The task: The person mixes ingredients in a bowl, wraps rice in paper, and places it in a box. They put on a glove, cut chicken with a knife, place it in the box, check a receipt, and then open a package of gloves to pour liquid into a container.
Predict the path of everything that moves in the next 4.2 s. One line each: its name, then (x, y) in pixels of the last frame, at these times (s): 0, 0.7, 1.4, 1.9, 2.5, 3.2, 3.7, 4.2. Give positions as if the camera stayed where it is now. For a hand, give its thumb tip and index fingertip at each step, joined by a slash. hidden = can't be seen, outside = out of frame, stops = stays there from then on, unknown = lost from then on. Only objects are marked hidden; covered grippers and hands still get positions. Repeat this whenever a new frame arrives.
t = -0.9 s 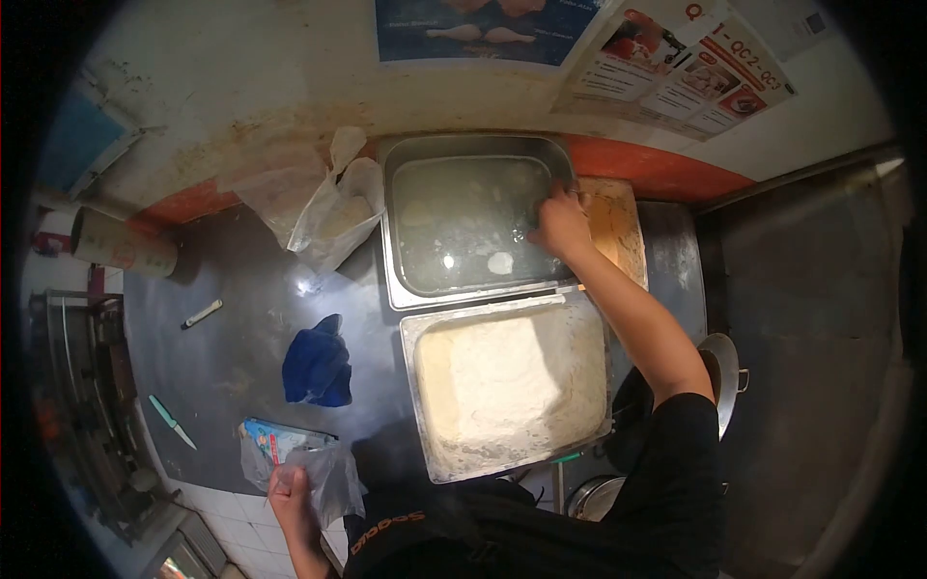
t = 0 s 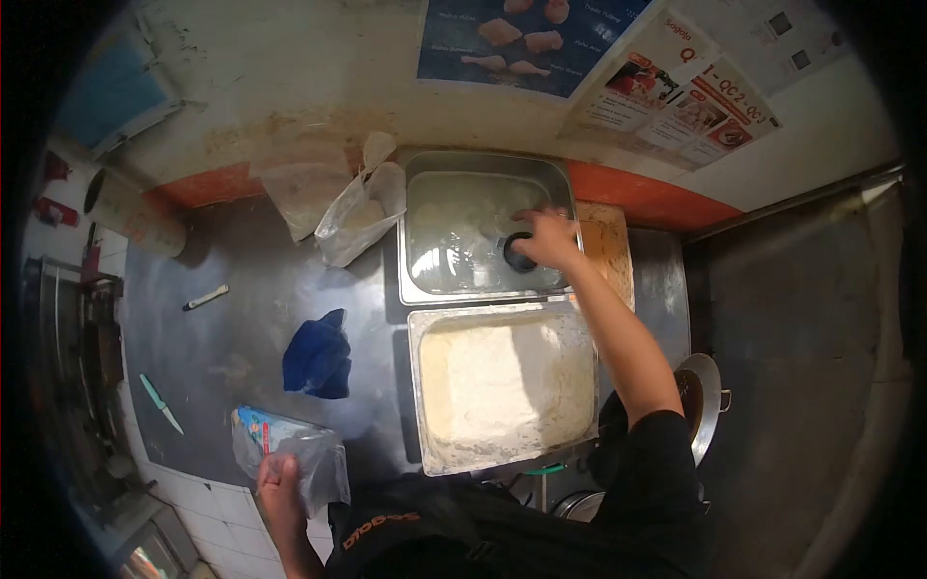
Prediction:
black measuring cup: (520, 252) (496, 252) (467, 253) (456, 237) (504, 251) (496, 257) (491, 262) (461, 194)
clear plastic bag: (309, 466) (301, 477) (286, 477) (289, 481) (291, 485) (278, 479) (289, 474) (291, 478)
left hand: (290, 461)/(291, 458) (279, 472)/(279, 466) (267, 478)/(269, 474) (268, 482)/(266, 474) (270, 487)/(269, 478) (269, 490)/(265, 476) (279, 498)/(267, 477) (280, 503)/(265, 490)
right hand: (521, 249)/(518, 223) (491, 270)/(490, 251) (499, 251)/(503, 245) (477, 235)/(473, 233) (513, 251)/(513, 248) (497, 208)/(496, 206) (500, 254)/(496, 255) (476, 201)/(475, 200)

